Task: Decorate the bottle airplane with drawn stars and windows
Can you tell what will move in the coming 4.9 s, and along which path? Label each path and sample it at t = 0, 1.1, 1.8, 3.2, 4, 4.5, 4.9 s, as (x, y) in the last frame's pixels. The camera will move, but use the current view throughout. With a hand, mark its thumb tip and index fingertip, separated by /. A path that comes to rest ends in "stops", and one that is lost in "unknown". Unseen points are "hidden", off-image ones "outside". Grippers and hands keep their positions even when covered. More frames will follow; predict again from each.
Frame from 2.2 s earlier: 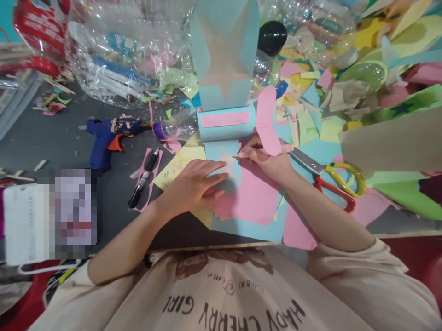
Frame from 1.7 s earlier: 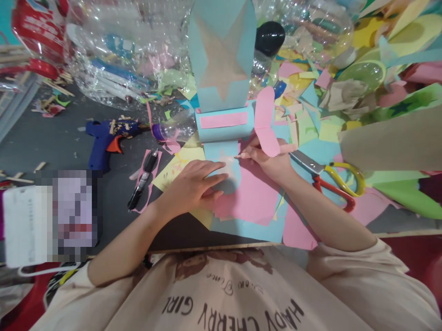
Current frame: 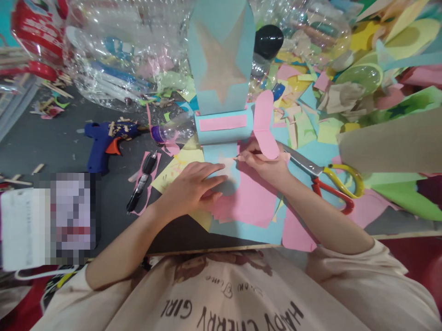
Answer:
pale pink marker pen: (261, 157) (262, 159) (263, 158) (240, 163) stops
left hand: (220, 191)/(227, 181) (220, 192)/(227, 181) (221, 191)/(225, 181) (220, 190)/(219, 189) stops
right hand: (241, 152)/(246, 161) (243, 155)/(245, 163) (244, 155)/(245, 163) (223, 163)/(217, 166) (222, 164)/(215, 169) (222, 163)/(218, 169) (222, 163)/(219, 169)

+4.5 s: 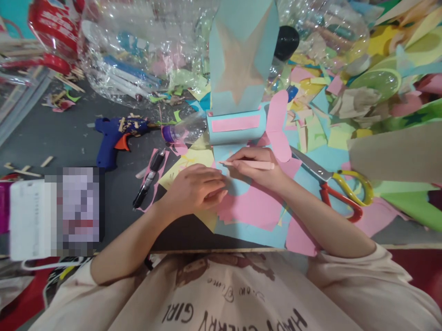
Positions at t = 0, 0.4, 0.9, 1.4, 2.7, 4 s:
right hand: (230, 163)/(226, 169) (231, 163)/(227, 169) (232, 164)/(229, 171) (232, 161)/(234, 170) (233, 161)/(235, 170) (234, 162)/(236, 173)

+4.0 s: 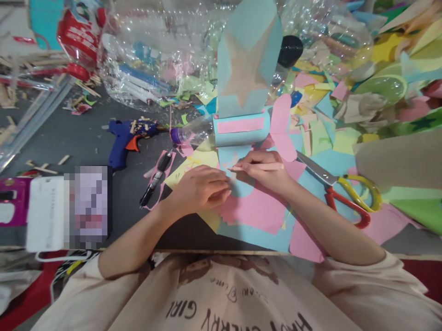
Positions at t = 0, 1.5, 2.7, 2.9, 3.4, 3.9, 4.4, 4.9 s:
right hand: (239, 164)/(240, 175) (241, 160)/(243, 169) (241, 162)/(244, 172) (241, 162)/(244, 171) (241, 162)/(244, 172) (241, 162)/(247, 171) (243, 161)/(250, 169) (244, 158)/(248, 167)

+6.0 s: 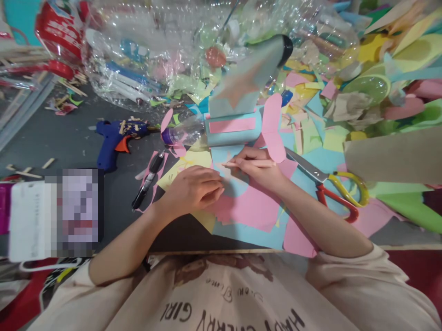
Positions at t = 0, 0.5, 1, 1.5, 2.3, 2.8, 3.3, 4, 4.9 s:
pale pink marker pen: (249, 164) (252, 161) (260, 157) (266, 157) (257, 155) (254, 158) (253, 160) (254, 156) (264, 159)
right hand: (236, 159)/(239, 170) (238, 157)/(243, 167) (247, 153)/(251, 160) (252, 152)/(253, 162) (241, 148)/(243, 156) (237, 150)/(241, 161) (236, 155)/(236, 163) (237, 150)/(235, 156) (251, 152)/(255, 163)

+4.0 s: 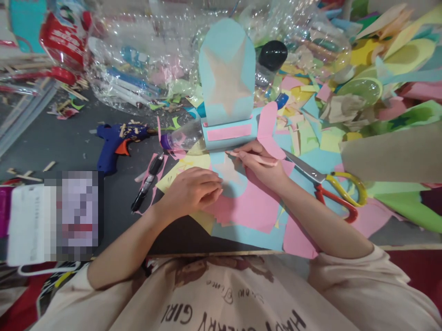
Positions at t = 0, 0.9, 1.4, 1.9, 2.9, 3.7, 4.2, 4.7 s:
bottle airplane with blue and pink paper wings: (229, 134) (227, 129) (227, 128) (227, 128) (240, 102) (230, 126) (242, 152) (232, 150)
pale pink marker pen: (252, 157) (262, 160) (286, 173) (290, 106) hidden (261, 222) (378, 104) (313, 83)
left hand: (222, 188)/(221, 190) (222, 189)/(221, 191) (222, 189)/(222, 192) (221, 189)/(220, 192) (227, 200)/(229, 160) (203, 161)/(189, 132) (199, 172)/(198, 141) (190, 168)/(190, 138)
right hand: (236, 152)/(234, 158) (249, 153)/(253, 165) (307, 182)/(263, 168) (263, 113)/(270, 97) unknown

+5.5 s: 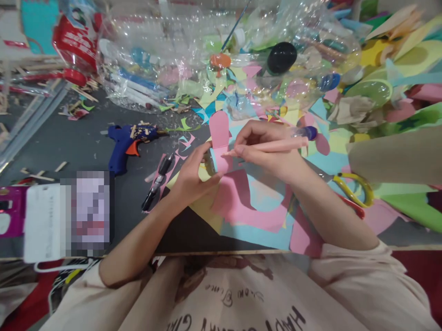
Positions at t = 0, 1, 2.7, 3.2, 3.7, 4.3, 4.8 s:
pale pink marker pen: (266, 148) (260, 152) (270, 163) (272, 161) (260, 180) (257, 177) (258, 163)
right hand: (230, 148)/(240, 152) (226, 153)/(240, 161) (239, 158)/(244, 161) (239, 159)/(247, 163) (239, 167)/(242, 178) (232, 170)/(233, 177) (233, 160)/(233, 162)

